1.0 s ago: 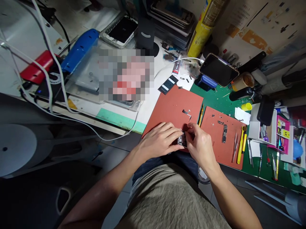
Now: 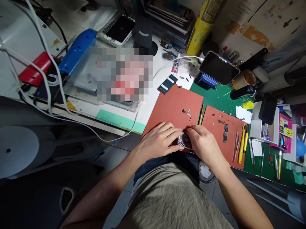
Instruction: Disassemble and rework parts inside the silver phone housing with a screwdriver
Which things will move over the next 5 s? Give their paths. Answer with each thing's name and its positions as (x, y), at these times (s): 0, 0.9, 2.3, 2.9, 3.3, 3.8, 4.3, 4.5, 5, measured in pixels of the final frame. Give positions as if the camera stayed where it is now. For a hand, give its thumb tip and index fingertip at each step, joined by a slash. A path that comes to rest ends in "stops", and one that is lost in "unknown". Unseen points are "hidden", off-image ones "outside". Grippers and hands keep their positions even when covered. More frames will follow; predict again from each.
silver phone housing: (187, 141) (188, 141) (188, 142) (193, 142) (193, 142) stops
small flex cable: (187, 113) (187, 113) (187, 113) (187, 113) (186, 114) (193, 131) hidden hidden hidden
right hand: (190, 134)/(185, 132) (192, 134)/(187, 132) (192, 132)/(189, 134) (193, 117)/(191, 120) (192, 120)/(188, 122) (197, 133)/(194, 136) (192, 134)/(190, 135) (191, 134)/(189, 135) (189, 134)/(189, 135)

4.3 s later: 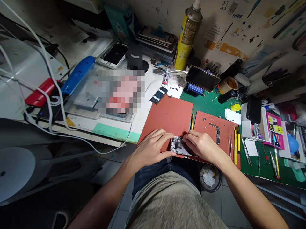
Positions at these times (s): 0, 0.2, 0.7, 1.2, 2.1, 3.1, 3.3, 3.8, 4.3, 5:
right hand: (185, 139)/(183, 140) (184, 139)/(182, 140) (182, 139)/(184, 140) (182, 141)/(183, 141) (184, 136)/(184, 138) (184, 139)/(182, 140) (185, 139)/(183, 140) (190, 138)/(184, 137) (184, 139)/(181, 138) (180, 141)/(177, 142)

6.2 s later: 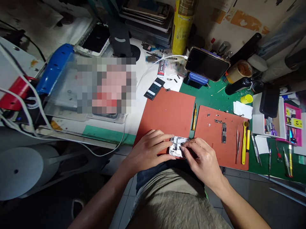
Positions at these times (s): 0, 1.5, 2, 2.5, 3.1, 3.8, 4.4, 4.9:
silver phone housing: (184, 147) (188, 148) (189, 148) (189, 149) (187, 149) (179, 152) stops
silver screwdriver with red cap: (286, 162) (286, 162) (288, 156) (272, 154) (238, 148) (175, 120) (188, 141) (187, 142)
left hand: (175, 156)/(174, 146) (174, 153)/(177, 141) unknown
right hand: (185, 147)/(183, 148) (239, 148)/(233, 142) (281, 158)/(292, 161) unknown

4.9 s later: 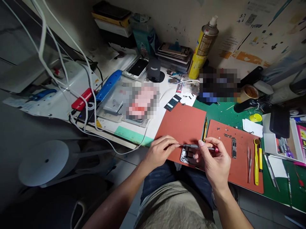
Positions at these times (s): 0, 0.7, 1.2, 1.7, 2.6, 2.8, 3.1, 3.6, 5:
silver phone housing: (193, 156) (193, 156) (193, 157) (197, 157) (204, 159) stops
silver screwdriver with red cap: (200, 148) (201, 148) (201, 151) (213, 152) (211, 175) (209, 175) (206, 173) (202, 172) (201, 169)
left hand: (178, 145)/(178, 145) (177, 145)/(179, 147) (178, 147)/(181, 148) (184, 160)/(184, 144) (192, 166)/(190, 157) (192, 168)/(190, 157) (192, 168)/(189, 157) (191, 167)/(190, 157) (190, 166)/(190, 156)
right hand: (201, 142)/(204, 140) (200, 144)/(205, 140) (198, 152)/(204, 142) (213, 149)/(217, 144) (201, 175)/(208, 171) (199, 172)/(205, 170) (198, 172)/(204, 170) (195, 172)/(198, 170) (196, 172)/(200, 168)

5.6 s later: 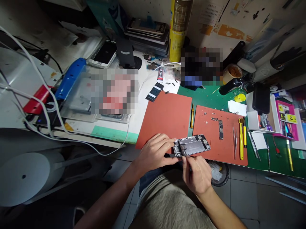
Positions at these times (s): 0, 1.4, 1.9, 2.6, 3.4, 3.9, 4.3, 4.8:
silver phone housing: (192, 146) (186, 146) (188, 146) (188, 146) (188, 146) (188, 146) stops
silver screwdriver with red cap: (185, 156) (194, 131) (196, 147) (194, 147) (195, 149) (195, 149) (201, 149) (210, 152)
left hand: (179, 155)/(178, 146) (179, 156)/(177, 142) (173, 145)/(173, 144) (171, 144)/(173, 146) (171, 144)/(173, 146) (171, 145)/(174, 147) (179, 157)/(177, 142) (182, 159)/(178, 144)
right hand: (184, 160)/(185, 157) (194, 128)/(198, 125) (197, 144)/(199, 141) (195, 144)/(198, 142) (195, 144)/(198, 143) (194, 146)/(197, 143) (200, 145)/(203, 142) (208, 149)/(212, 145)

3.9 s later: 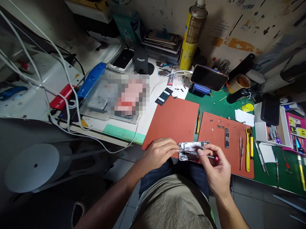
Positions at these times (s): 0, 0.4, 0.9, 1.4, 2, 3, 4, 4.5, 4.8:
silver screwdriver with red cap: (200, 155) (206, 155) (215, 159) (203, 163) (201, 165) (196, 163) (195, 161) stops
left hand: (176, 149)/(179, 151) (183, 162)/(183, 147) (186, 163)/(184, 148) (185, 160)/(184, 147) (186, 162)/(183, 147) (186, 161)/(185, 148) stops
right hand: (200, 152)/(202, 149) (206, 151)/(209, 149) (214, 156)/(217, 153) (203, 165)/(210, 162) (197, 163)/(201, 161) (194, 163)/(196, 161) (193, 164)/(195, 159) stops

